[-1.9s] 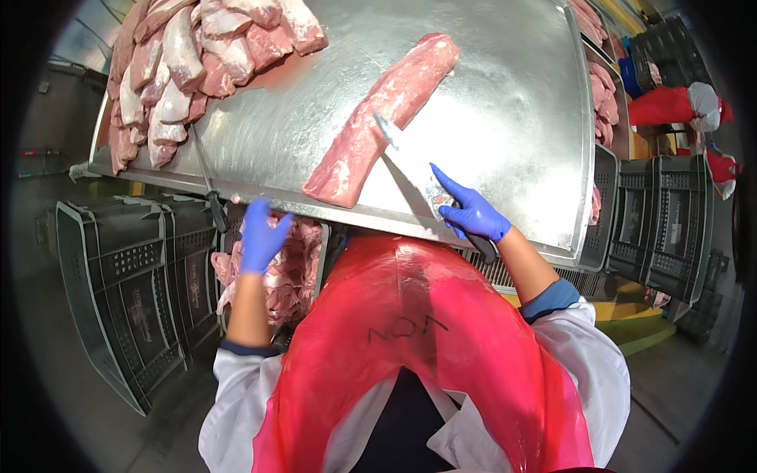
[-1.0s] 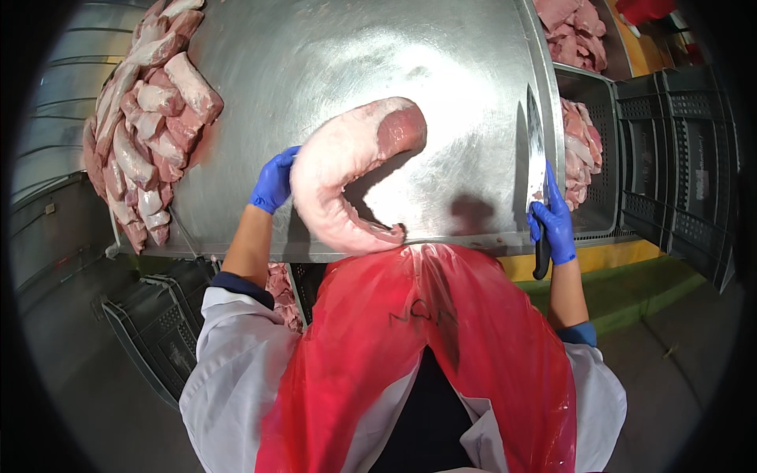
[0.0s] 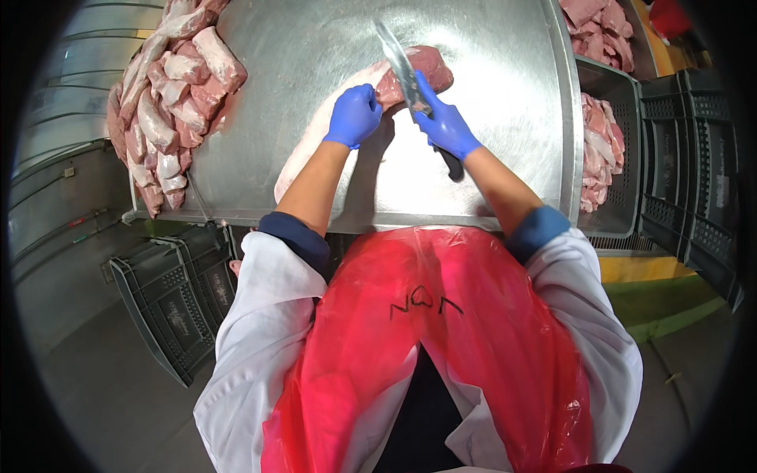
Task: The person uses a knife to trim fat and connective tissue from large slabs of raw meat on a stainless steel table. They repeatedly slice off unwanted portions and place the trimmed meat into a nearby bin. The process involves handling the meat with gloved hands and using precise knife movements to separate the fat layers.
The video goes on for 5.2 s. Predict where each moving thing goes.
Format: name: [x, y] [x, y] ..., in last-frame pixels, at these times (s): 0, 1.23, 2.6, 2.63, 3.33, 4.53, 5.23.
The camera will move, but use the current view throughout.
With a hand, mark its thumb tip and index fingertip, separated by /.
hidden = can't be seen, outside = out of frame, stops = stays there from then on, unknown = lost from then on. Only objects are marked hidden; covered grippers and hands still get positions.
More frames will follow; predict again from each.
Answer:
large knife with black handle: [415, 97] [385, 110] [357, 116] [364, 134] [348, 161] [298, 209] [386, 130]
long pork loin: [350, 109] [347, 112] [340, 101] [339, 102] [321, 130] stops
long strip of pork fat: hidden hidden [329, 89] [326, 89] [303, 113] [251, 170] [589, 198]
left hand: [376, 104]/[371, 103] [334, 109]/[329, 96] [333, 84]/[334, 87] [329, 83]/[330, 85] [312, 70]/[313, 76] [241, 132]/[239, 154] [362, 80]/[351, 44]
right hand: [417, 115]/[420, 74] [379, 129]/[399, 91] [364, 132]/[359, 97] [370, 148]/[363, 111] [345, 167]/[344, 142] [301, 222]/[298, 187] [378, 134]/[380, 91]

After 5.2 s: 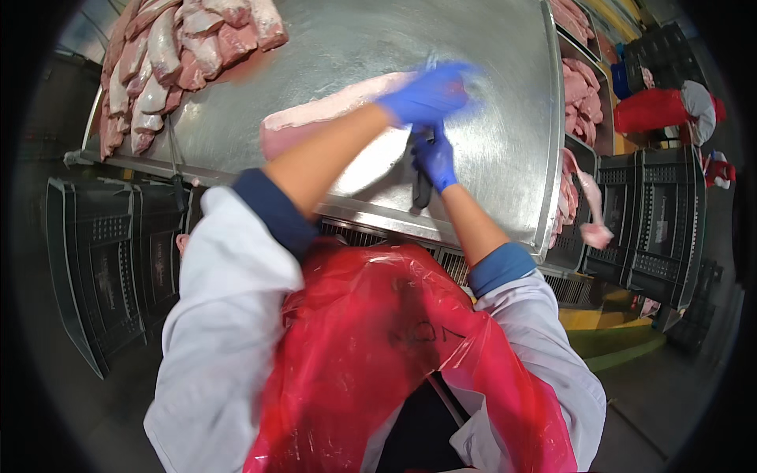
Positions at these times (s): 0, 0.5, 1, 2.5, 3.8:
large knife with black handle: [425, 132] [413, 117] [466, 113] [379, 124] [392, 151]
long pork loin: [349, 109] [361, 120] [361, 117] [355, 118] [355, 118]
wide strip of white fat: hidden hidden hidden [356, 101] [289, 142]
left hand: [446, 81]/[442, 53] [333, 136]/[322, 128] [403, 100]/[389, 93] [382, 77]/[378, 83] [262, 151]/[251, 140]
right hand: [416, 134]/[433, 99] [412, 125]/[424, 95] [462, 130]/[482, 103] [378, 126]/[387, 97] [394, 170]/[399, 139]

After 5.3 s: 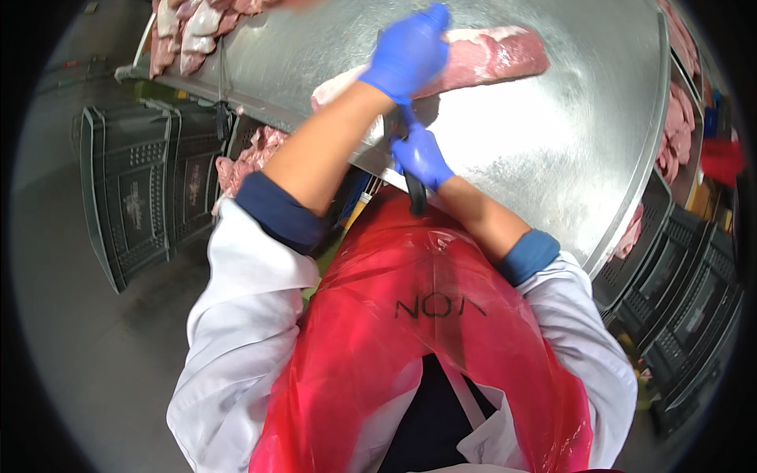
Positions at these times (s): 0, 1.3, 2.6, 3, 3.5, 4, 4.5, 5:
large knife with black handle: [400, 124] [346, 117] [529, 54] [539, 156] [511, 57] [499, 72] [490, 87] [465, 81]
long pork loin: [435, 65] [435, 65] [419, 55] [411, 50] [468, 57] [477, 11] stops
wide strip of white fat: [384, 65] [416, 47] hidden hidden hidden hidden hidden hidden
left hand: [441, 33]/[440, 22] [607, 41]/[604, 20] [413, 117]/[420, 81] [449, 69]/[432, 46] [478, 44]/[472, 48] [495, 34]/[486, 34] [511, 23]/[499, 23] [516, 6]/[502, 7]
right hand: [393, 136]/[400, 102] [346, 142]/[355, 95] [525, 58]/[538, 31] [533, 178]/[550, 136] [508, 67]/[529, 43] [501, 88]/[505, 53] [494, 106]/[498, 67] [465, 91]/[472, 56]

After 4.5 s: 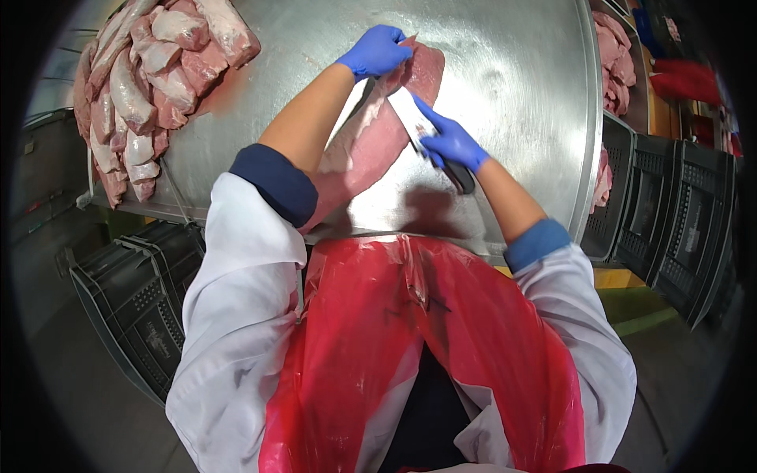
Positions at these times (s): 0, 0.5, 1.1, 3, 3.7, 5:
large knife with black handle: [416, 127] [391, 132] [357, 138] [317, 243] [434, 35] [375, 77]
long pork loin: [373, 142] [373, 142] [373, 142] [373, 142] [314, 145] [371, 134]
long pink strip of membrane: [393, 69] [388, 66] [354, 82] hidden hidden hidden
left hand: [412, 53]/[401, 56] [411, 34]/[397, 40] outside/[380, 8] unknown
right hand: [427, 144]/[416, 102] [395, 143]/[388, 102] [361, 152]/[356, 112] [328, 239]/[303, 210] [426, 46]/[432, 14] [377, 88]/[383, 54]

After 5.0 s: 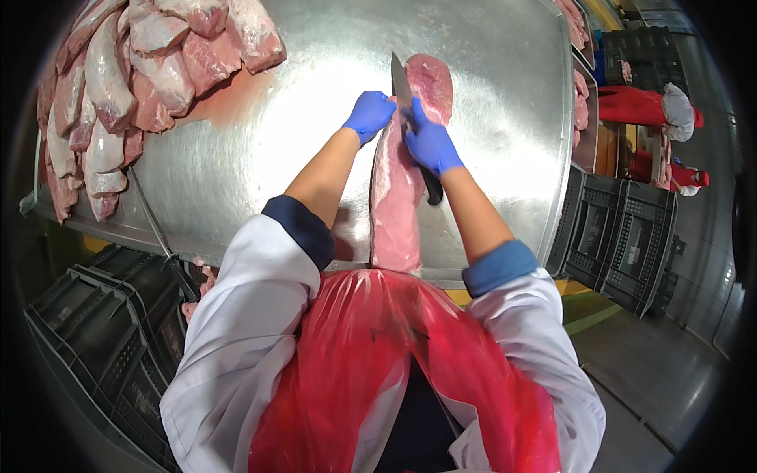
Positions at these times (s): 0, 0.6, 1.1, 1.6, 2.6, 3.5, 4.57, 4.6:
large knife with black handle: [409, 121] [408, 146] [410, 208] [421, 183] [507, 239] [495, 189] stops
long pork loin: [400, 168] [400, 168] [400, 168] [400, 168] [562, 113] hidden hidden hidden
shorter pork loin: hidden hidden hidden hidden hidden [335, 7] [283, 55] [293, 67]
short pink strip of membrane: hidden [404, 107] [392, 157] [234, 313] hidden hidden hidden hidden
pork loin end piece: hidden hidden hidden hidden [500, 193] [654, 116] hidden hidden
left hand: [395, 105]/[393, 113] [412, 93]/[412, 97] [413, 110]/[414, 107] [230, 356]/[223, 355] [576, 137]/[551, 93] [621, 92]/[611, 63] [262, 79]/[268, 73] [271, 88]/[278, 81]
right hand: [411, 132]/[420, 99] [413, 157]/[411, 120] [418, 214]/[407, 176] [429, 196]/[416, 159] [508, 260]/[514, 230] [491, 212]/[505, 184] [489, 206]/[506, 186] [488, 206]/[504, 186]

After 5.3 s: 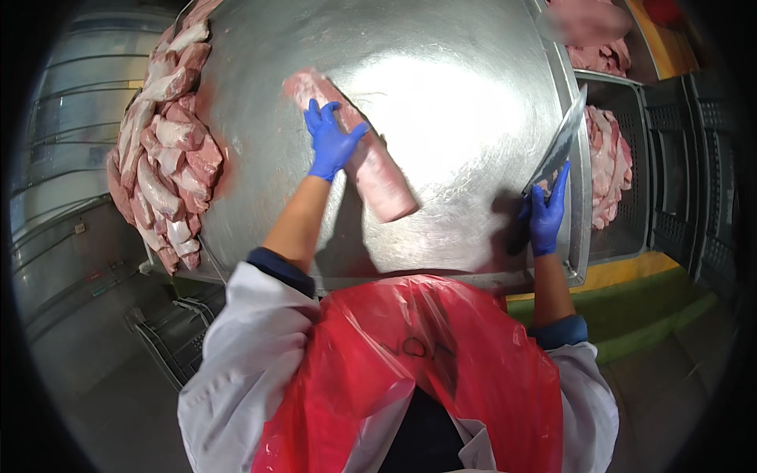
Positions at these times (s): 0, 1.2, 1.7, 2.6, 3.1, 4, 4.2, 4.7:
large knife with black handle: [545, 174] [428, 124] [432, 127] [433, 96] [409, 118] [385, 177] [367, 170] [365, 205]
shorter pork loin: [355, 144] [357, 146] [353, 154] [374, 134] [359, 146] stops
narrow strip of meat: hidden hidden hidden [393, 86] [384, 84] [349, 103] [335, 114] [262, 184]
left hand: [357, 130]/[335, 103] [326, 133]/[315, 122] [289, 198]/[281, 188] [396, 88]/[388, 88] [389, 85]/[384, 83] [354, 71]/[354, 70] [340, 73]/[338, 74] [221, 104]/[222, 109]
right hand: [533, 186]/[563, 164] [440, 140]/[449, 102] [431, 134]/[445, 96] [432, 107]/[441, 69] [426, 128]/[406, 97] [391, 189]/[380, 149] [370, 183]/[361, 144] [370, 215]/[358, 182]

